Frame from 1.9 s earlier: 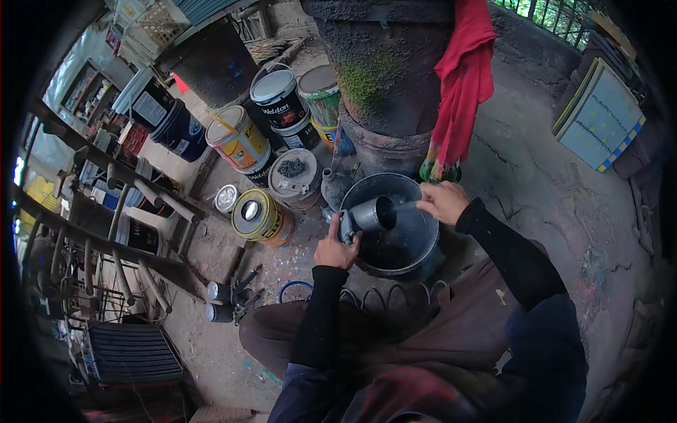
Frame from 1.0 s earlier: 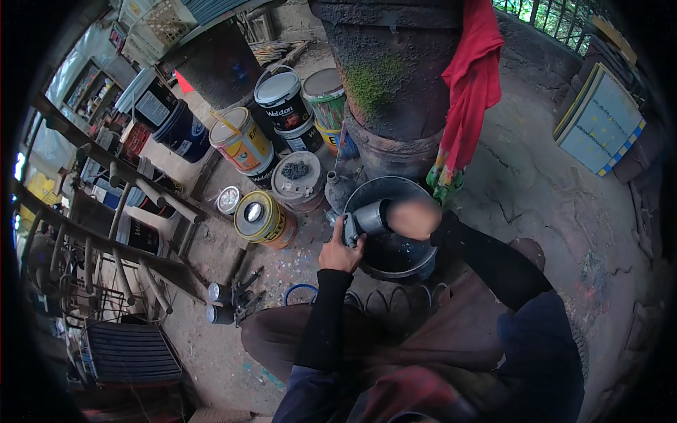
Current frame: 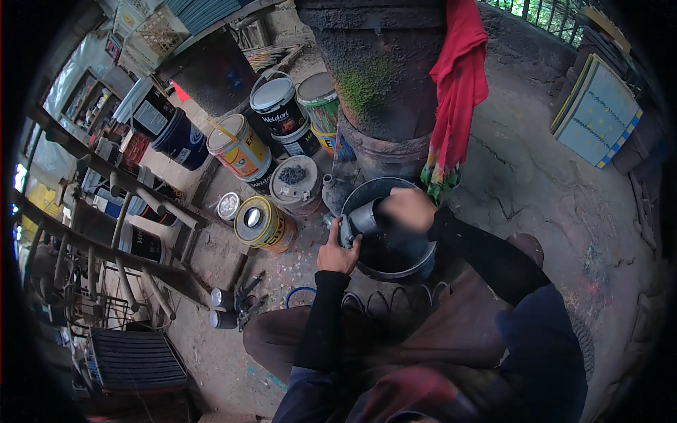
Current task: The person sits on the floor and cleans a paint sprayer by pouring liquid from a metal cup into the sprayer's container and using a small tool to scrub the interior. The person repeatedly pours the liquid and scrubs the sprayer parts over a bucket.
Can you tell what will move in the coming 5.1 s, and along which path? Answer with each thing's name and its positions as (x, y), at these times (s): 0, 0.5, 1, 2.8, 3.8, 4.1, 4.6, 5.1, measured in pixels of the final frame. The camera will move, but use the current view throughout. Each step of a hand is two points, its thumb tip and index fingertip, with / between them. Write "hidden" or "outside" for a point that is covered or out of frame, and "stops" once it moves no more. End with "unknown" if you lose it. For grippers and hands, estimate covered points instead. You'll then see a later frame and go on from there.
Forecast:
small thin cleaning brush: hidden (390, 221) (403, 224) (393, 196) (382, 211) (393, 206) (411, 198) (392, 218)
right hand: (385, 206)/(394, 207) (394, 216)/(408, 217) (411, 217)/(426, 215) (397, 199)/(404, 196) (390, 208)/(393, 203) (395, 217)/(400, 213) (417, 200)/(426, 194) (398, 218)/(403, 213)

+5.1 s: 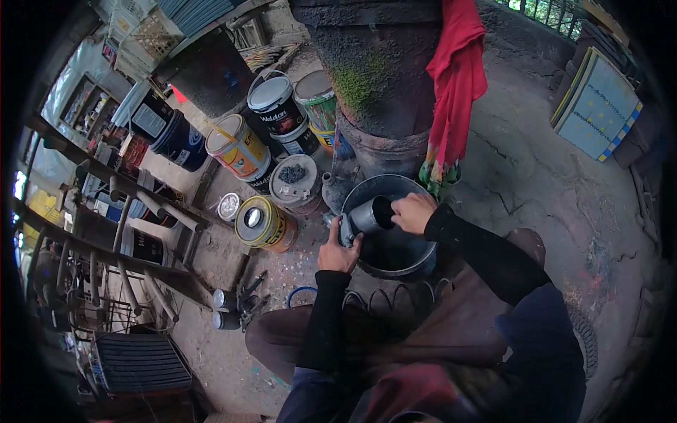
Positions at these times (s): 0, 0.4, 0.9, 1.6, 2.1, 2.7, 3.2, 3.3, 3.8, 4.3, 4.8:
metal paint spray gun with cup: (360, 219) (362, 220) (373, 220) (393, 218) (397, 225) (396, 219) (395, 222) (392, 222) (387, 216) (356, 221) (356, 225)
small thin cleaning brush: (394, 215) (396, 224) (422, 212) (448, 201) (447, 201) (442, 196) (440, 195) (440, 195) (421, 203) (390, 203) (385, 224)
left hand: (361, 236)/(338, 216) (362, 236)/(339, 216) (376, 237)/(352, 214) (396, 230)/(377, 206) (400, 232)/(383, 227) (401, 226)/(381, 206) (388, 229)/(372, 228) (383, 228)/(369, 225) (375, 220)/(358, 212) (354, 235)/(333, 219) (358, 240)/(336, 222)
right hand: (400, 215)/(404, 209) (400, 218)/(410, 216) (430, 205)/(440, 200) (455, 199)/(462, 193) (452, 197)/(459, 192) (452, 191)/(461, 188) (451, 191)/(458, 188) (451, 191)/(459, 188) (427, 202)/(436, 198) (396, 203)/(401, 197) (390, 224)/(396, 218)

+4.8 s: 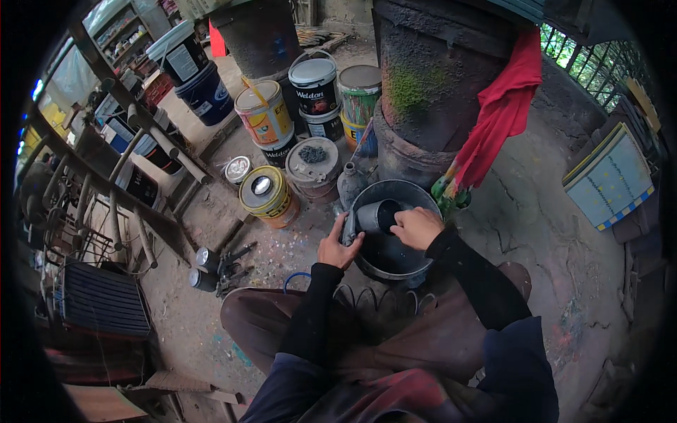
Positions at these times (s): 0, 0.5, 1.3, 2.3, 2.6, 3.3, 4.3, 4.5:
small thin cleaning brush: (394, 226) (422, 228) (408, 228) (408, 221) (411, 227) (416, 225) (409, 206) (406, 199)
right hand: (398, 227)/(405, 223) (427, 235)/(436, 232) (418, 239)/(420, 236) (417, 233)/(416, 229) (420, 235)/(418, 232) (423, 228)/(424, 227) (419, 203)/(426, 200) (419, 202)/(425, 200)

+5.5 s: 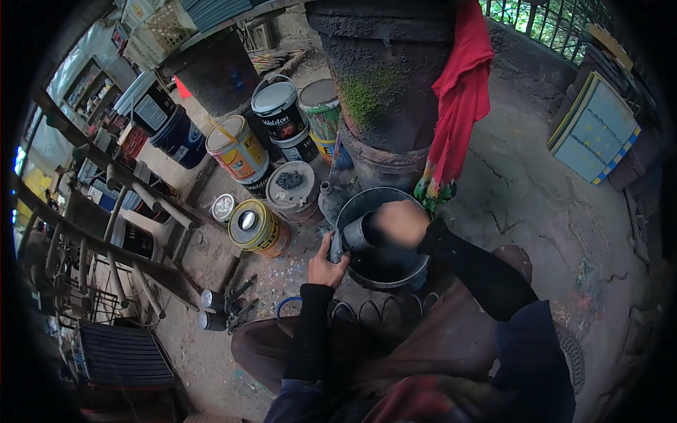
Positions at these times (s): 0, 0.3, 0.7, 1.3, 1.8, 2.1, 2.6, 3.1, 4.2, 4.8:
metal paint spray gun with cup: (352, 236) (352, 236) (351, 236) (351, 238) (355, 238) (354, 238) (352, 239) (353, 238) (356, 250) (364, 248)
small thin cleaning brush: hidden hidden hidden hidden (391, 216) (394, 222) (389, 237) (394, 224) (354, 232) (376, 232)
left hand: (348, 256)/(331, 231) (349, 256)/(332, 231) (349, 257)/(332, 231) (347, 257)/(330, 231) (348, 259)/(333, 231) (349, 260)/(333, 232) (347, 260)/(331, 232) (346, 260)/(331, 233) (342, 263)/(347, 244) (347, 265)/(348, 242)
right hand: (377, 229)/(384, 231) (376, 231)/(379, 232) (376, 233)/(377, 236) (378, 232)/(376, 232) (397, 216)/(396, 221) (403, 224)/(409, 226) (404, 235)/(411, 238) (400, 227)/(408, 232) (358, 210)/(357, 205) (385, 212)/(381, 204)

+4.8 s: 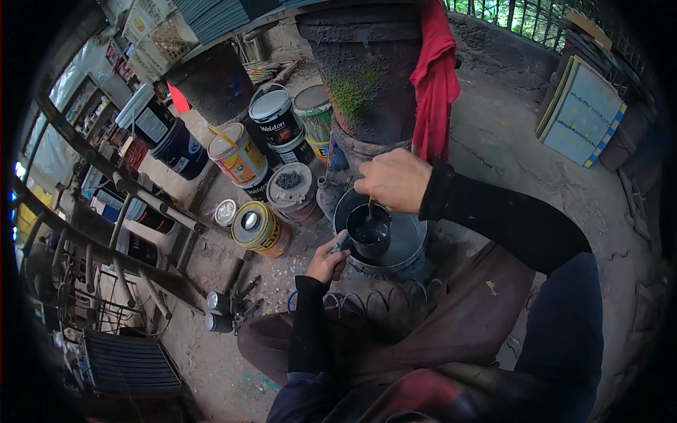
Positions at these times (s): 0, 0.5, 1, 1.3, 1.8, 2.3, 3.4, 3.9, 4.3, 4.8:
metal paint spray gun with cup: (362, 234) (373, 238) (374, 233) (370, 231) (357, 219) (349, 215) (342, 213) (339, 211) (339, 211) (349, 217)
small thin cleaning brush: (370, 208) (367, 206) (366, 197) (373, 188) (386, 223) hidden (395, 221) (395, 214) (402, 204) (406, 196)
left hand: (347, 251)/(347, 230) (356, 255)/(356, 233) (356, 250)/(355, 229) (353, 249)/(351, 229) (352, 233)/(334, 214) (352, 232)/(328, 213) (354, 236)/(323, 213) (351, 236)/(321, 213) (350, 236)/(320, 214) (354, 240)/(329, 215)
right hand: (377, 190)/(373, 183) (375, 198)/(372, 191) (377, 188)/(371, 176) (387, 178)/(391, 167) (391, 215)/(399, 213) (371, 207)/(380, 208) (405, 221)/(416, 223) (409, 207)/(417, 213) (413, 209)/(417, 209) (417, 203)/(420, 201)

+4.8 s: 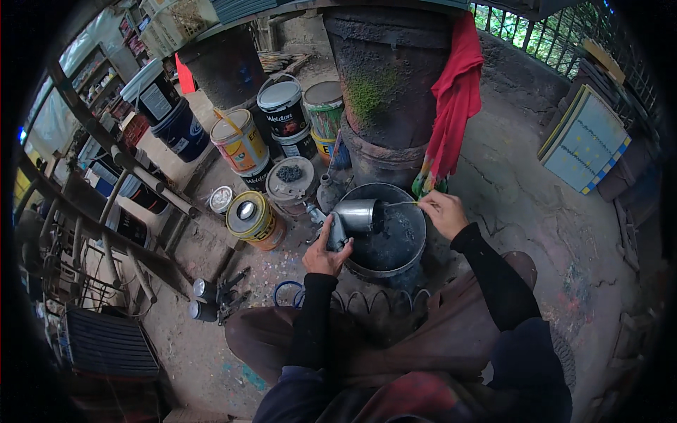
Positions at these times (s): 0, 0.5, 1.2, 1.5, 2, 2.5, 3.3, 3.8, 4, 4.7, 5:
metal paint spray gun with cup: (348, 219) (343, 220) (329, 216) (268, 210) (241, 214) (339, 208) (388, 232) (391, 219) (393, 219) (458, 221) (539, 218)
small thin cleaning brush: (407, 203) (417, 214) (395, 210) (322, 223) (310, 178) (302, 185) stops
left hand: (351, 242)/(328, 215) (348, 243)/(326, 214) (327, 237)/(303, 216) (265, 237)/(262, 225) (241, 240)/(243, 233) (330, 246)/(320, 226) (346, 236)/(342, 236) (370, 233)/(362, 243) (374, 230)/(370, 240) (412, 231)/(412, 233) (449, 253)/(447, 251)
right hand: (418, 211)/(421, 210) (432, 219)/(435, 219) (415, 214)/(418, 218) (336, 224)/(334, 227) (300, 195)/(312, 180) (338, 249)/(336, 234) (372, 232)/(369, 234) (384, 252)/(386, 237) (388, 255)/(392, 232) (440, 259)/(448, 235) (513, 237)/(525, 223)

